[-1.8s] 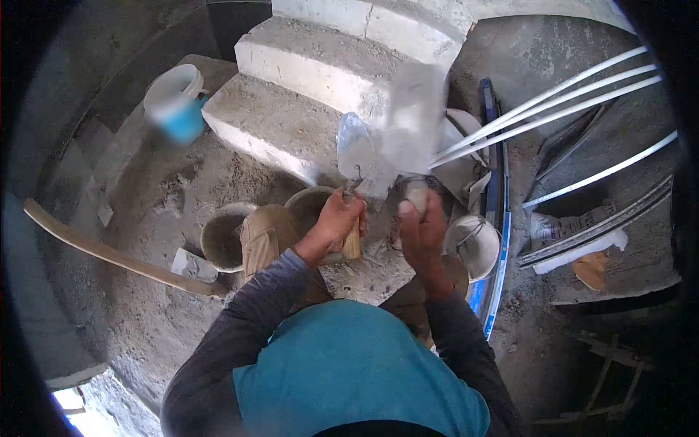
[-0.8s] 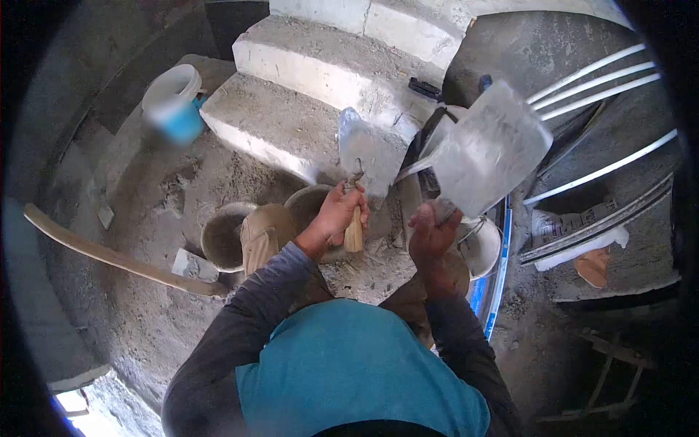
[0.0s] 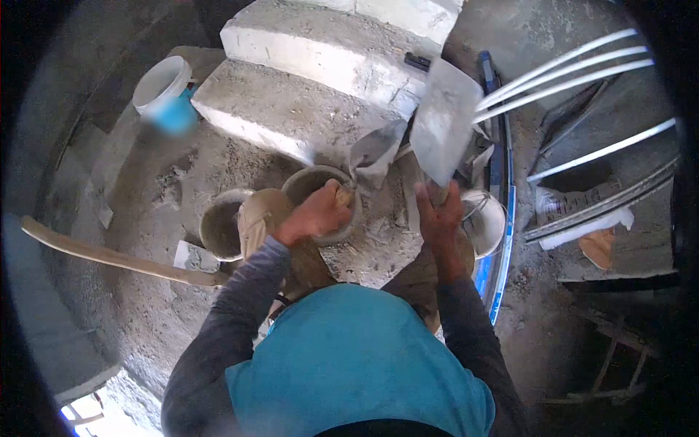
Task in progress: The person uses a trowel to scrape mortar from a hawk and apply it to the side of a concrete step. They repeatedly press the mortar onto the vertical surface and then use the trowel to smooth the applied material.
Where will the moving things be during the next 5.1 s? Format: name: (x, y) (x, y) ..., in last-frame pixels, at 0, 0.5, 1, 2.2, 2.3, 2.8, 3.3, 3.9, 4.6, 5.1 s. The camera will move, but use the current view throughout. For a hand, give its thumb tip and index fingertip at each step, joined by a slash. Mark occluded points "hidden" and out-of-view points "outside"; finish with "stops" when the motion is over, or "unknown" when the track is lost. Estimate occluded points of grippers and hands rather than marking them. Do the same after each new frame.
round-tipped trowel with light wooden handle: (366, 166) (387, 151) (370, 145) (379, 148) (379, 149) (378, 148) (362, 146) (367, 170) (362, 175) (361, 174)
square-bladed metal trowel: (443, 138) (502, 128) (388, 154) (436, 121) (493, 147) (472, 149) (411, 163) (407, 196) (392, 182) (393, 181)
left hand: (347, 210)/(334, 193) (317, 132)/(306, 116) (274, 61)/(302, 78) (280, 83)/(306, 96) (280, 82)/(307, 95) (285, 81)/(309, 96) (275, 82)/(298, 95) (346, 110)/(325, 125) (361, 112)/(347, 109) (364, 112)/(352, 109)
right hand: (423, 185)/(439, 172) (435, 168)/(448, 164) (426, 199)/(439, 179) (435, 191)/(448, 175) (444, 195)/(459, 173) (449, 197)/(466, 179) (440, 212)/(451, 192) (412, 238)/(422, 221) (400, 227)/(404, 206) (401, 223)/(406, 201)

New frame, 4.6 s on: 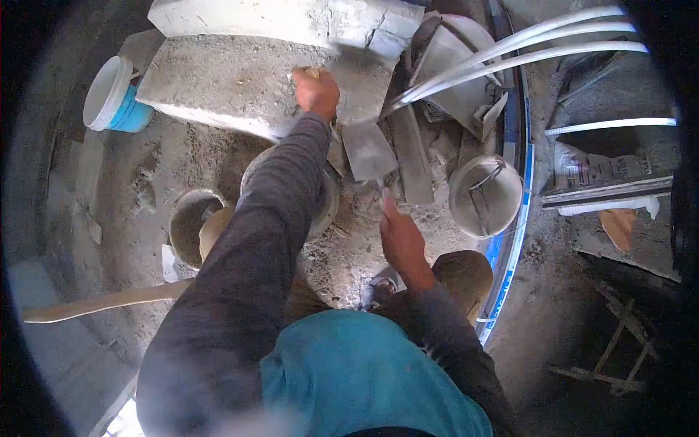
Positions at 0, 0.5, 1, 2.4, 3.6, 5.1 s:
left hand: (323, 68)/(304, 67) (328, 67)/(312, 65) (330, 68)/(314, 64) (339, 66)/(324, 61) (339, 66)/(323, 62) (338, 60)/(320, 58)

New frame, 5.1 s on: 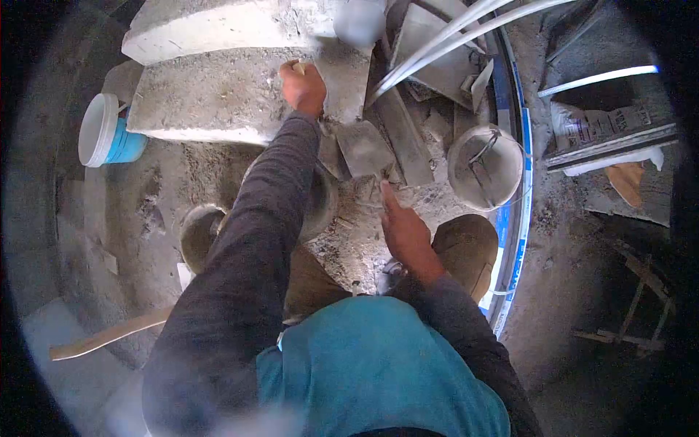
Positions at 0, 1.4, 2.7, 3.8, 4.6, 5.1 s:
round-tipped trowel with light wooden handle: (329, 151) (331, 153) (329, 151) (336, 126) (206, 216) (206, 286)
square-bladed metal trowel: (369, 157) (376, 167) (370, 165) (456, 150) (429, 95) (378, 144)
left hand: (311, 57)/(293, 58) (310, 61)/(294, 59) (309, 63)/(291, 61) (246, 72)/(246, 76) (106, 169)/(123, 155) (133, 214)/(123, 185)
right hand: (385, 214)/(388, 179) (387, 225)/(392, 192) (386, 225)/(389, 191) (404, 201)/(417, 194) (396, 202)/(431, 171) (396, 218)/(429, 197)

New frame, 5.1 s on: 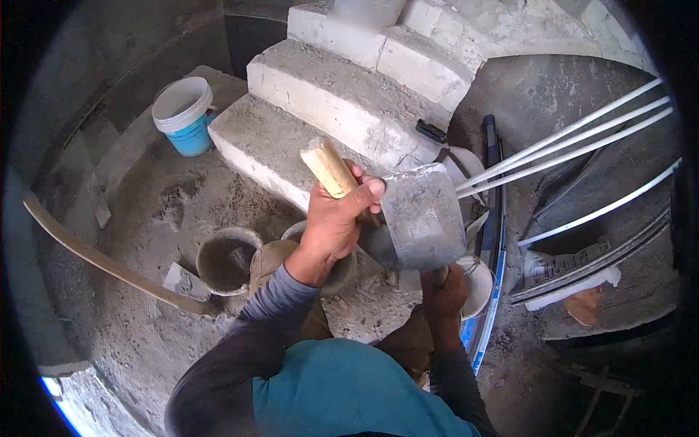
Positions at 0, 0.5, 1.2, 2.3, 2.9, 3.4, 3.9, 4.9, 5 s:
round-tipped trowel with light wooden handle: (371, 233) (375, 209) (367, 218) stops
square-bladed metal trowel: (426, 227) (432, 234) (382, 262) (374, 247) (376, 241) (380, 257) (379, 247) (376, 249) (376, 243)
left hand: (376, 182)/(357, 167) (357, 155)/(351, 156) (369, 175)/(364, 175) (375, 177)/(367, 176) (378, 177)/(369, 174) (374, 173)/(365, 172) (371, 176)/(364, 173) (367, 173)/(355, 170) (365, 173)/(353, 171)
right hand: (422, 269)/(442, 261) (423, 283)/(441, 272) (390, 302)/(395, 284) (382, 289)/(387, 268) (384, 282)/(388, 261) (389, 295)/(393, 273) (391, 289)/(392, 266) (382, 285)/(388, 263) (381, 285)/(387, 263)

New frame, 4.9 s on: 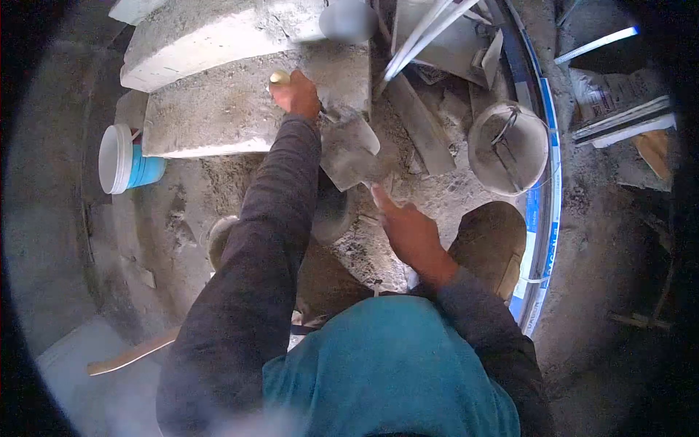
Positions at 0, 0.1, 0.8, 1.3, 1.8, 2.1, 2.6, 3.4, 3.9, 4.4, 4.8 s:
square-bladed metal trowel: (352, 168) (347, 161) (354, 162) (344, 154) (349, 160) (354, 168) (345, 155) (355, 169) (356, 169) (346, 156) (354, 170)

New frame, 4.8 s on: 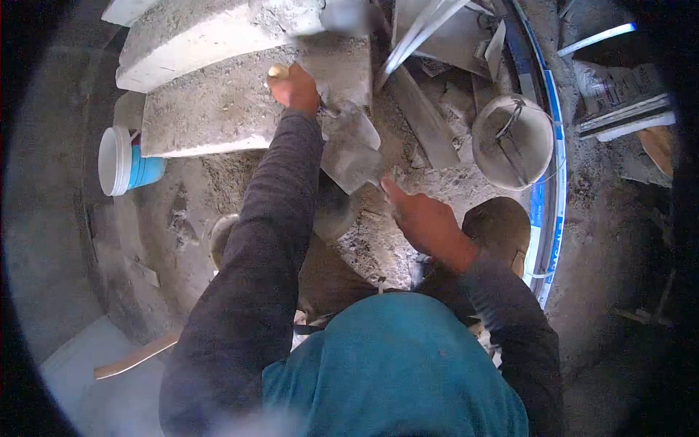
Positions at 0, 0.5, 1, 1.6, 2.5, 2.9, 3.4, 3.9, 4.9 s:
square-bladed metal trowel: (355, 167) (347, 158) (350, 155) (348, 153) (356, 162) (352, 155) (352, 162) (358, 157) (364, 155)
right hand: (399, 209)/(387, 173) (392, 206)/(383, 173) (389, 207)/(382, 174) (384, 204)/(379, 170) (392, 206)/(387, 174) (387, 203)/(383, 170) (382, 204)/(378, 174) (396, 210)/(394, 175) (406, 212)/(403, 178)

